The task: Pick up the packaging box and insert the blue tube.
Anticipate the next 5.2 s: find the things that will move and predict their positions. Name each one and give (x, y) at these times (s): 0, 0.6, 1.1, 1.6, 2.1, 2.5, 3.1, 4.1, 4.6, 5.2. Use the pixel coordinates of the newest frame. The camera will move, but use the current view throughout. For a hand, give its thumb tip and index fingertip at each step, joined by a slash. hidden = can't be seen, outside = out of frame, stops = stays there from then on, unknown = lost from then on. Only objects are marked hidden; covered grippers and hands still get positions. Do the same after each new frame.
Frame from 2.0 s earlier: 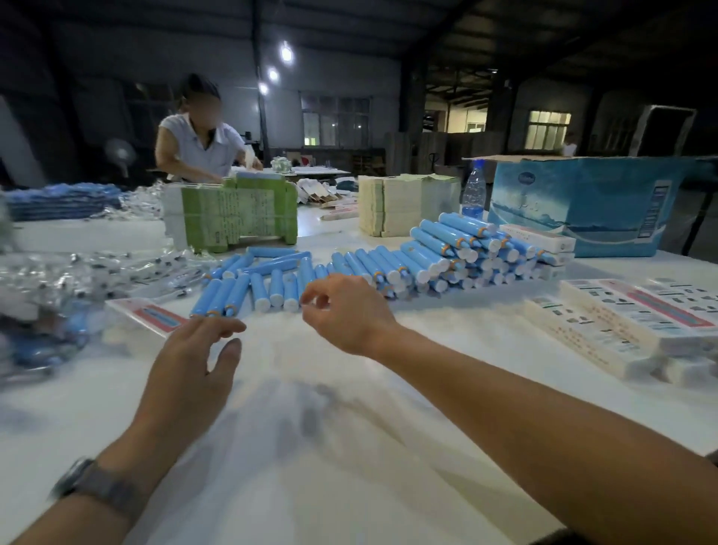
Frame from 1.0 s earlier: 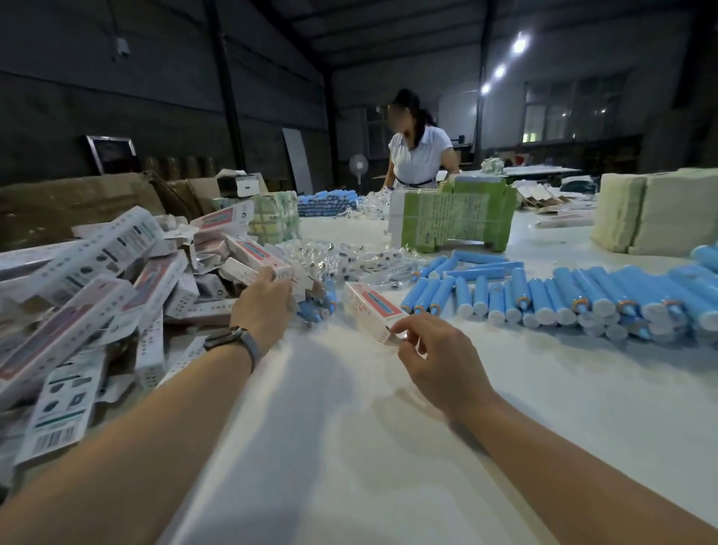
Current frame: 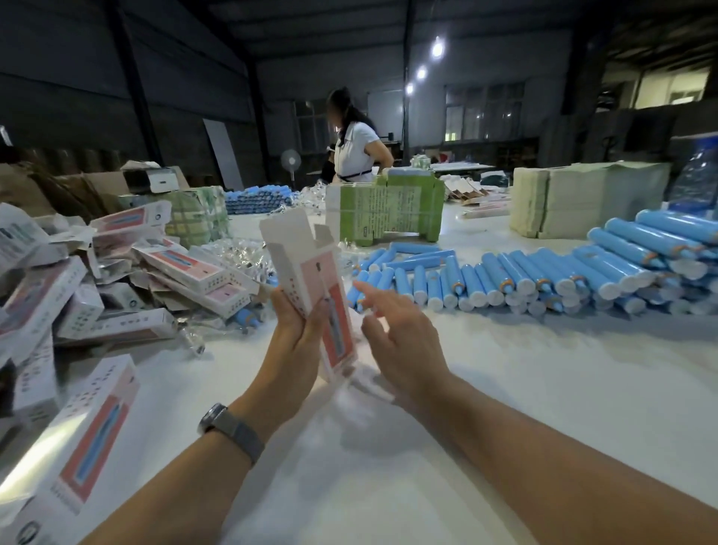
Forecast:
white and pink toothbrush box: (323, 306) (346, 304) (337, 288) (335, 284) (329, 281) (308, 281) (307, 284) (294, 279) (225, 275) (211, 271)
blue tube: (404, 285) (404, 285) (415, 285) (413, 289) (411, 279) (378, 208) (345, 209) hidden hidden hidden
left hand: (318, 295)/(322, 269) (343, 306)/(333, 279) (326, 299)/(325, 256) (323, 303)/(321, 271) (318, 302)/(312, 282) (302, 301)/(292, 278) (306, 297)/(294, 281) (301, 298)/(289, 282) (239, 284)/(217, 281) (230, 287)/(209, 277)
right hand: (369, 308)/(360, 268) (406, 314)/(416, 304) (425, 304)/(423, 289) (414, 309)/(424, 297) (409, 294)/(416, 284) (363, 209)/(359, 218) (326, 217)/(365, 153) (309, 264)/(312, 259) (324, 278)/(318, 266) (248, 296)/(256, 289)

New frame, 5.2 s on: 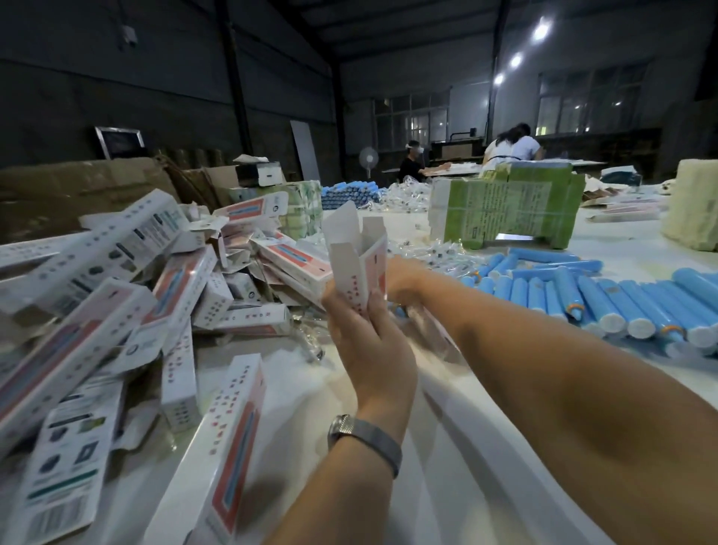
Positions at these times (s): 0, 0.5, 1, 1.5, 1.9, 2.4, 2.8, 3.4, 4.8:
white and pink toothbrush box: (359, 273) (368, 270) (381, 271) (408, 274) (447, 286) (470, 290) (551, 341) (584, 376) (577, 379)
brush head in clear wrapper: hidden hidden (414, 253) (527, 220) (537, 244) (517, 260) hidden hidden hidden
left hand: (368, 292)/(346, 279) (382, 287)/(363, 276) (385, 290)/(368, 273) (408, 293)/(389, 278) (443, 308)/(432, 288) (475, 315)/(464, 293) (540, 317)/(511, 259) (540, 310)/(566, 272) (546, 309)/(574, 258)
right hand: (366, 299)/(373, 291) (370, 288)/(380, 295) (413, 257)/(411, 264) (548, 214)/(551, 203) (550, 230)/(585, 201) (514, 274)/(498, 272) (563, 290)/(586, 217) (573, 308)/(622, 262) (574, 273)/(561, 267)

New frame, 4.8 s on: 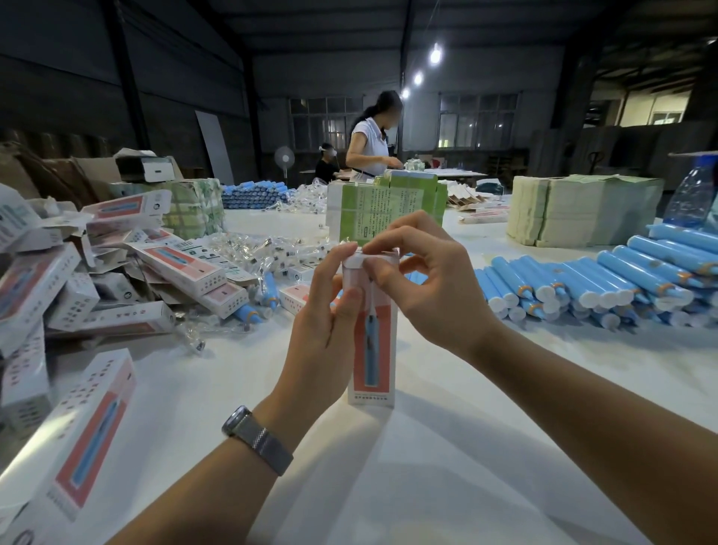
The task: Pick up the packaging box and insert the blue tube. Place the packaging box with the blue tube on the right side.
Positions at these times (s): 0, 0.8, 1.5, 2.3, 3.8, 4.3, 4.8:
white and pink toothbrush box: (371, 331) (371, 330) (371, 327) (371, 330) hidden hidden outside
right hand: (368, 256)/(362, 252) (368, 248)/(365, 250) (367, 239)/(365, 245) (367, 245)/(373, 254) unknown

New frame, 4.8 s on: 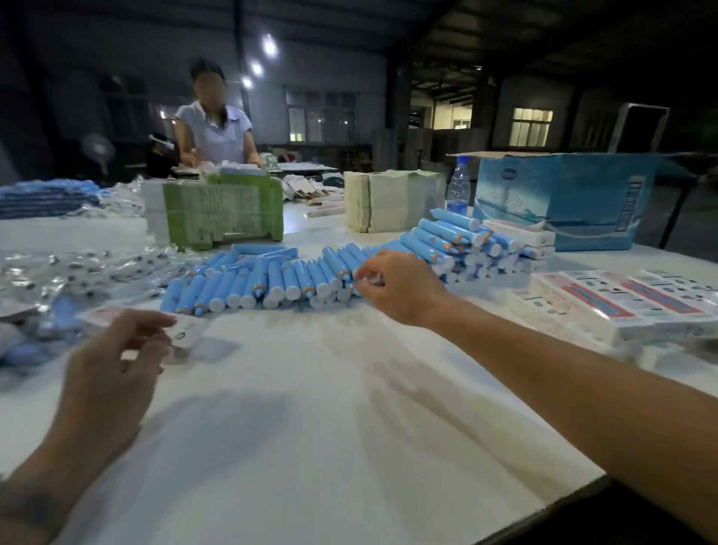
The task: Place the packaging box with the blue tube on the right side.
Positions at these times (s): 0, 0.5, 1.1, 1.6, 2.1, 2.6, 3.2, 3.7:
white and pink toothbrush box: outside outside outside outside (145, 287) (132, 299) (138, 305) (121, 291)
left hand: (149, 340)/(174, 321) (22, 336)/(19, 311) outside outside (158, 317)/(137, 297) (169, 316)/(150, 304) (166, 310)/(158, 304) (169, 316)/(141, 309)
right hand: (359, 281)/(355, 282) (74, 303)/(61, 302) (120, 352)/(103, 349) (126, 343)/(111, 339) (165, 284)/(174, 246) (192, 309)/(178, 304) (276, 301)/(264, 287) (261, 284)/(279, 275)

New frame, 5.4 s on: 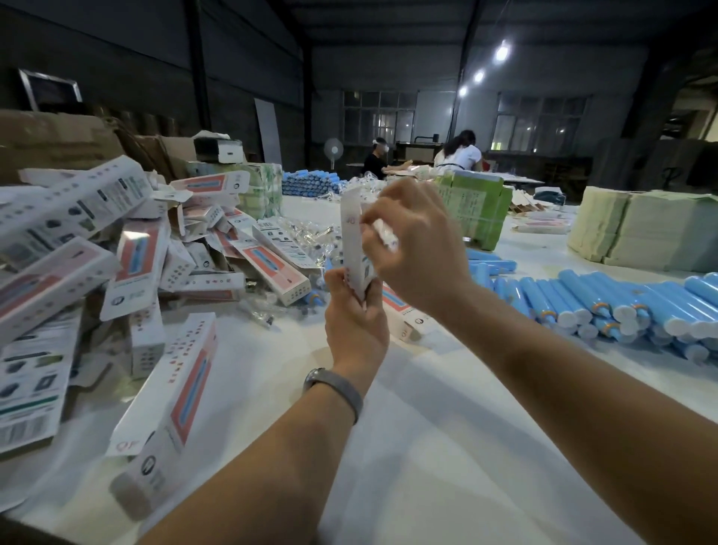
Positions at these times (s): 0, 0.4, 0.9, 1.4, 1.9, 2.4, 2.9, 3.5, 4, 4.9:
white and pink toothbrush box: (359, 249) (370, 252) (385, 254) (400, 257) (402, 265) (422, 292) (415, 309) (413, 313) stops
brush head in clear wrapper: (259, 315) (270, 278) (288, 218) (453, 207) hidden hidden hidden hidden hidden hidden
right hand: (364, 223)/(366, 223) (249, 330)/(247, 321) (279, 222)/(278, 210) (450, 196)/(488, 175) (430, 239)/(426, 221) (420, 249)/(418, 235) (416, 258)/(433, 217) (410, 267)/(427, 244) (408, 267)/(442, 234) (409, 265)/(415, 244)

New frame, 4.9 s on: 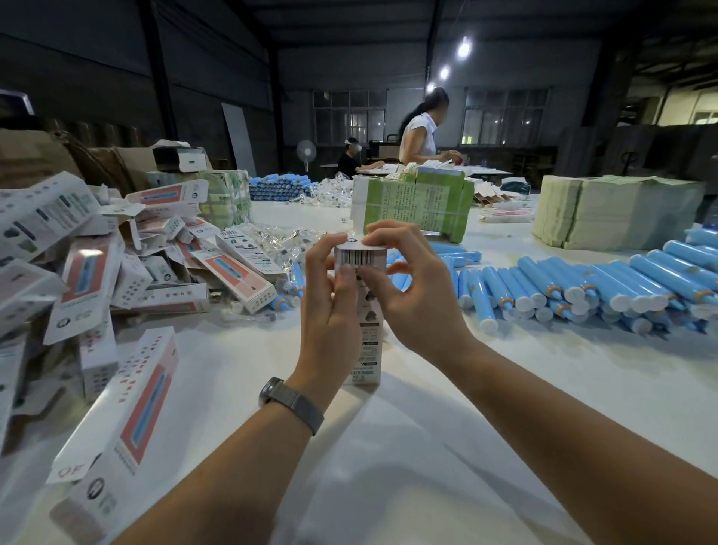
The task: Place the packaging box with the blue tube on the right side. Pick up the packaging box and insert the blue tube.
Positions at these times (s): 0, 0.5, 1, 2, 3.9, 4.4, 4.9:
white and pink toothbrush box: (363, 315) (365, 314) (362, 315) (362, 309) (566, 332) outside outside
left hand: (345, 262)/(355, 234) (344, 261)/(352, 229) (342, 243)/(353, 238) (343, 250)/(342, 213) (405, 289)/(402, 252) unknown
right hand: (358, 264)/(362, 244) (366, 242)/(356, 243) (358, 245)/(358, 242) (357, 228)/(352, 232) (526, 312)/(541, 248) unknown

